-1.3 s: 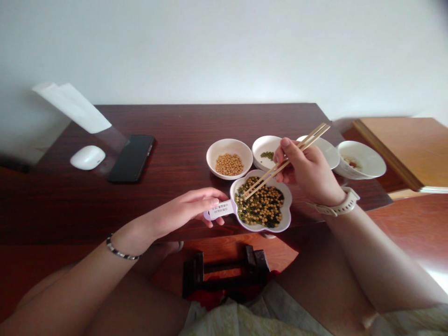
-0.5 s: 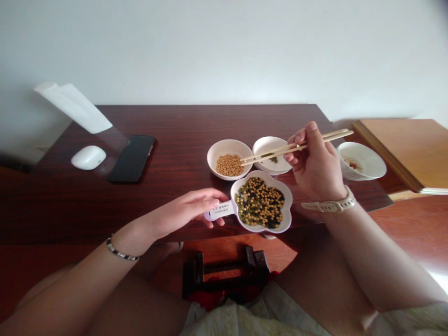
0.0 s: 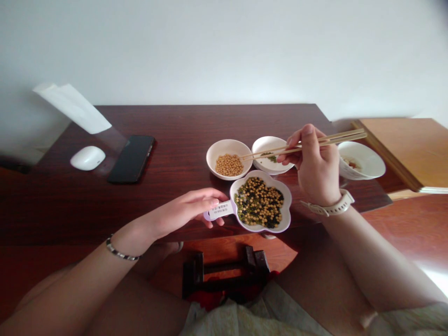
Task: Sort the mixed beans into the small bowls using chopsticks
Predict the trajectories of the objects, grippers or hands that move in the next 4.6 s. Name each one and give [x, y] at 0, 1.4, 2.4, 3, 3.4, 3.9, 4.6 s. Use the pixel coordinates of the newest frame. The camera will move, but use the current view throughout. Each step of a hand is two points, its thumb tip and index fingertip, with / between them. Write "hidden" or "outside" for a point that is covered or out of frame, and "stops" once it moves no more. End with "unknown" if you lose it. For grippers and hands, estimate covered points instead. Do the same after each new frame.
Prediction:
pair of wooden chopsticks: [301, 147] [304, 147] [279, 166] [278, 165] [290, 157] [285, 157] [279, 164]
right hand: [306, 124]/[293, 148] [304, 126]/[292, 151] [276, 146]/[270, 170] [272, 145]/[269, 169] [295, 128]/[288, 155] [288, 128]/[283, 155] [275, 142]/[269, 167]

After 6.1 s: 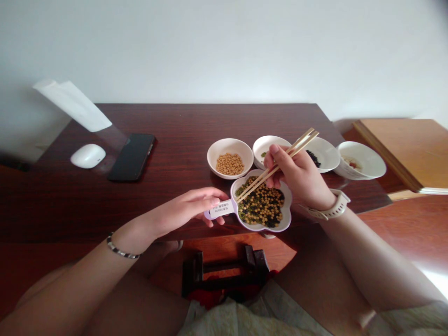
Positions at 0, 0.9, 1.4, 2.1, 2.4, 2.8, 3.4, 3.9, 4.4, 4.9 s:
pair of wooden chopsticks: [277, 165] [277, 164] [284, 160] [307, 146] [295, 154] [281, 162] [280, 164] [296, 154] [361, 127] [388, 140]
right hand: [272, 144]/[268, 169] [271, 144]/[268, 168] [286, 133]/[280, 159] [315, 120]/[296, 149] [296, 126]/[290, 154] [276, 140]/[273, 166] [275, 143]/[270, 168] [297, 124]/[293, 152] [370, 109]/[369, 120] [416, 123]/[398, 136]

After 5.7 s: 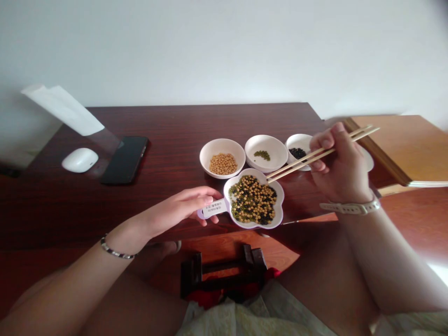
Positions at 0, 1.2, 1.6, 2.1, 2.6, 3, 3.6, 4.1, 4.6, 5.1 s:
pair of wooden chopsticks: [322, 154] [358, 138] [377, 141] [314, 151] [276, 164] [278, 164] stops
right hand: [335, 120]/[333, 147] [375, 110]/[372, 130] [410, 126]/[388, 138] [317, 123]/[310, 150] [275, 141]/[271, 166] stops

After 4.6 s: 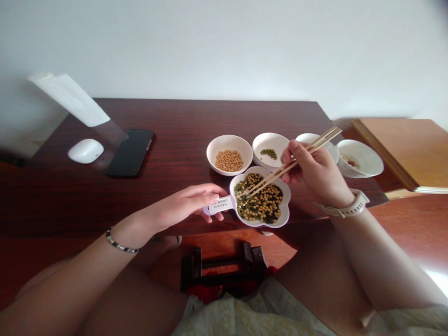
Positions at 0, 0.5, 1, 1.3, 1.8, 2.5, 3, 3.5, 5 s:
pair of wooden chopsticks: [291, 162] [293, 163] [314, 152] [371, 134] [391, 142] [292, 159] [295, 160] [293, 161] [290, 163]
right hand: [292, 140]/[285, 164] [292, 139]/[286, 164] [314, 125]/[309, 152] [390, 112]/[377, 134] [419, 125]/[401, 138] [292, 135]/[285, 159] [296, 136]/[288, 159] [292, 135]/[285, 160] [286, 140]/[282, 164]

